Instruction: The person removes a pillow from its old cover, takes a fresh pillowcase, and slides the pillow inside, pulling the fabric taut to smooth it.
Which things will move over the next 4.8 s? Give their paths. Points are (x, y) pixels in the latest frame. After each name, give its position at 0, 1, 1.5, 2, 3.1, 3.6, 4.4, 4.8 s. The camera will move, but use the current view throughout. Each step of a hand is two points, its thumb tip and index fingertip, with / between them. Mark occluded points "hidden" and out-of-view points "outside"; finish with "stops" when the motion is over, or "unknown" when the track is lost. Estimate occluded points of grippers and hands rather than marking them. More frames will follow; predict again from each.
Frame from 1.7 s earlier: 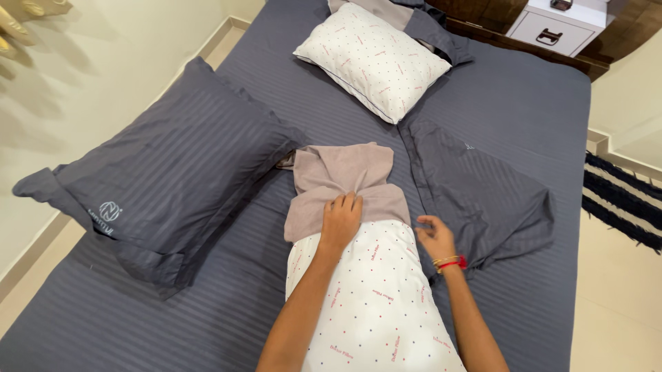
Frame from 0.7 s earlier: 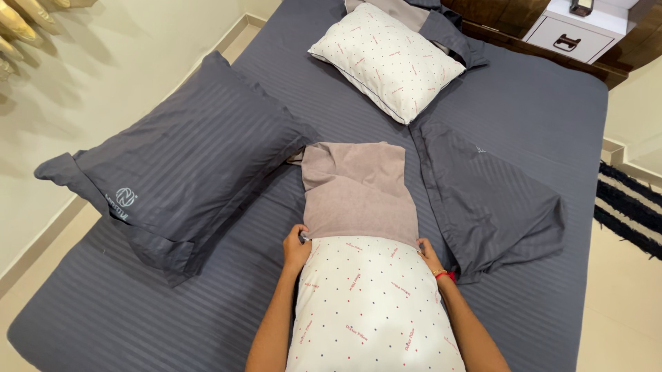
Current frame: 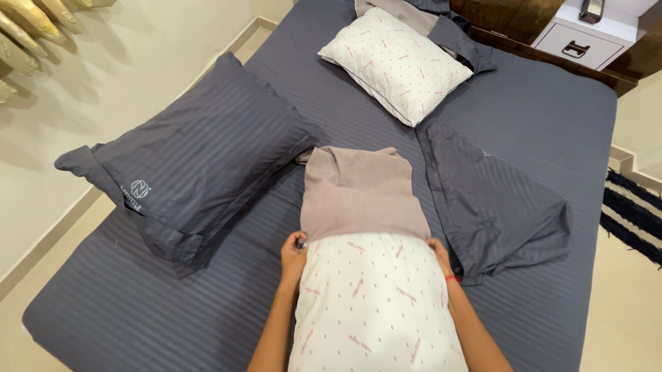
left hand: (313, 246)/(309, 236) (315, 230)/(317, 226) (310, 235)/(310, 232) (307, 242)/(305, 233) (304, 252)/(299, 235) (308, 231)/(313, 226) (315, 235)/(316, 230) (308, 244)/(307, 234)
right hand: (419, 243)/(420, 237) (426, 229)/(428, 219) (415, 236)/(416, 228) (414, 230)/(420, 225) (419, 247)/(427, 235) (414, 233)/(415, 228) (403, 243)/(405, 244) (420, 244)/(431, 230)

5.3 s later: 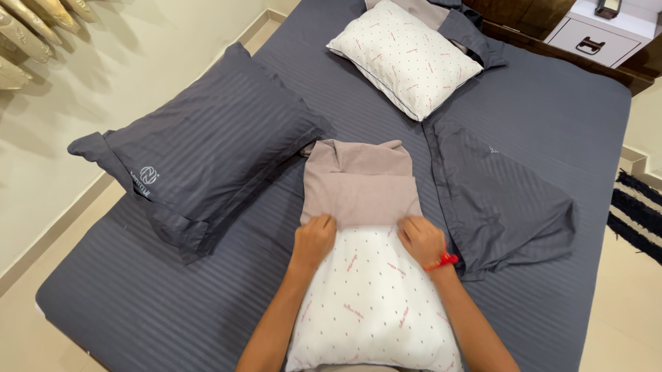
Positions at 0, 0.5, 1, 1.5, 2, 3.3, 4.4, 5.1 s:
left hand: (330, 226)/(331, 226) (310, 231)/(311, 226) (311, 249)/(314, 237) (335, 213)/(332, 206) (340, 197)/(339, 191) (314, 218)/(312, 218) (323, 228)/(317, 234) (333, 222)/(331, 221)
right hand: (400, 228)/(401, 225) (417, 232)/(420, 226) (421, 247)/(418, 240) (382, 217)/(384, 216) (364, 216)/(363, 207) (382, 219)/(385, 210) (407, 232)/(408, 216) (391, 217)/(389, 210)

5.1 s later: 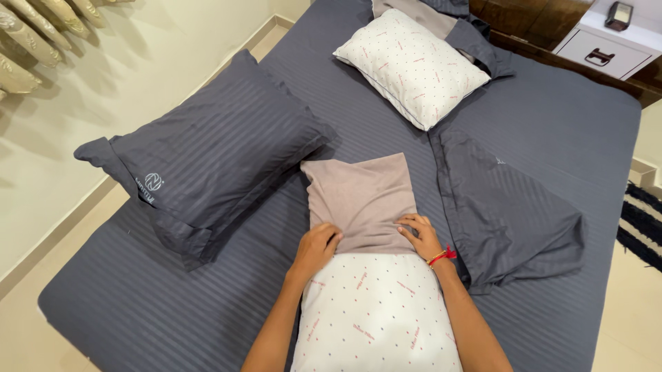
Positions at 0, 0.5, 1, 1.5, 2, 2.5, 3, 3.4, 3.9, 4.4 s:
dusty pink pillowcase: (363, 206) (365, 209) (368, 215) (363, 217) (369, 221) (361, 219) (357, 217) (361, 218) stops
left hand: (340, 234)/(338, 233) (326, 229)/(322, 234) (330, 239)/(324, 226) (324, 239)/(325, 240) (322, 241)/(322, 239) (322, 238)/(321, 237) (320, 239)/(319, 243) (328, 232)/(326, 230) (331, 226)/(330, 224) (331, 227)/(325, 227)
right hand: (398, 230)/(397, 223) (411, 230)/(412, 233) (411, 244)/(411, 229) (407, 229)/(410, 228) (413, 234)/(411, 240) (390, 231)/(393, 228) (395, 230)/(397, 233) (388, 237)/(387, 225) (385, 231)/(387, 230) (394, 227)/(395, 227)

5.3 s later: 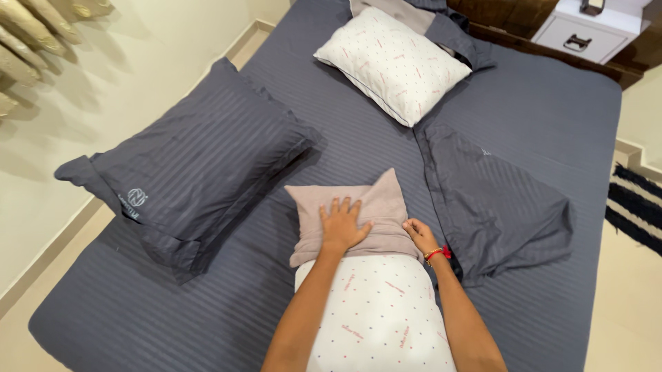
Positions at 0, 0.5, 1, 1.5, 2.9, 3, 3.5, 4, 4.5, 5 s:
white dotted pillow: (374, 304) (375, 307) (375, 306) (369, 308) (368, 307) (369, 307) (370, 308) (379, 300) (336, 272) (356, 240)
dusty pink pillowcase: (352, 219) (357, 221) (357, 223) (356, 223) (360, 223) (359, 223) (358, 221) (339, 211) (331, 172) (335, 136)
left hand: (373, 224)/(358, 200) (369, 230)/(353, 205) (367, 230)/(352, 205) (352, 222)/(339, 207) (310, 229)/(310, 221) (326, 225)/(330, 215) (353, 231)/(340, 226) (403, 220)/(375, 214) (332, 190)/(316, 182) (309, 180)/(310, 177)
right hand: (401, 222)/(401, 228) (414, 234)/(405, 235) (417, 243)/(413, 243) (410, 236)/(409, 239) (411, 229)/(410, 228) (403, 229)/(402, 225) (396, 237)/(398, 240) (401, 215)/(398, 211) (368, 203)/(367, 198) (401, 176)/(391, 173)

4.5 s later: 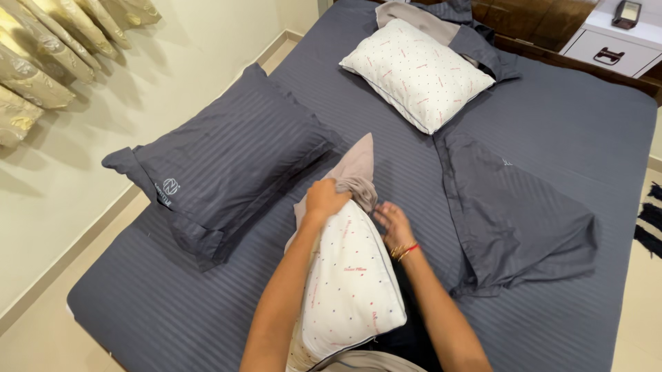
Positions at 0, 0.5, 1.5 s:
white dotted pillow: (350, 274) (370, 244) (375, 286)
dusty pink pillowcase: (350, 176) (355, 141) (362, 203)
left hand: (349, 193)/(335, 185) (328, 182)/(329, 179) (341, 213)/(341, 214)
right hand: (385, 208)/(383, 204) (419, 183)/(409, 179) (395, 226)/(403, 220)

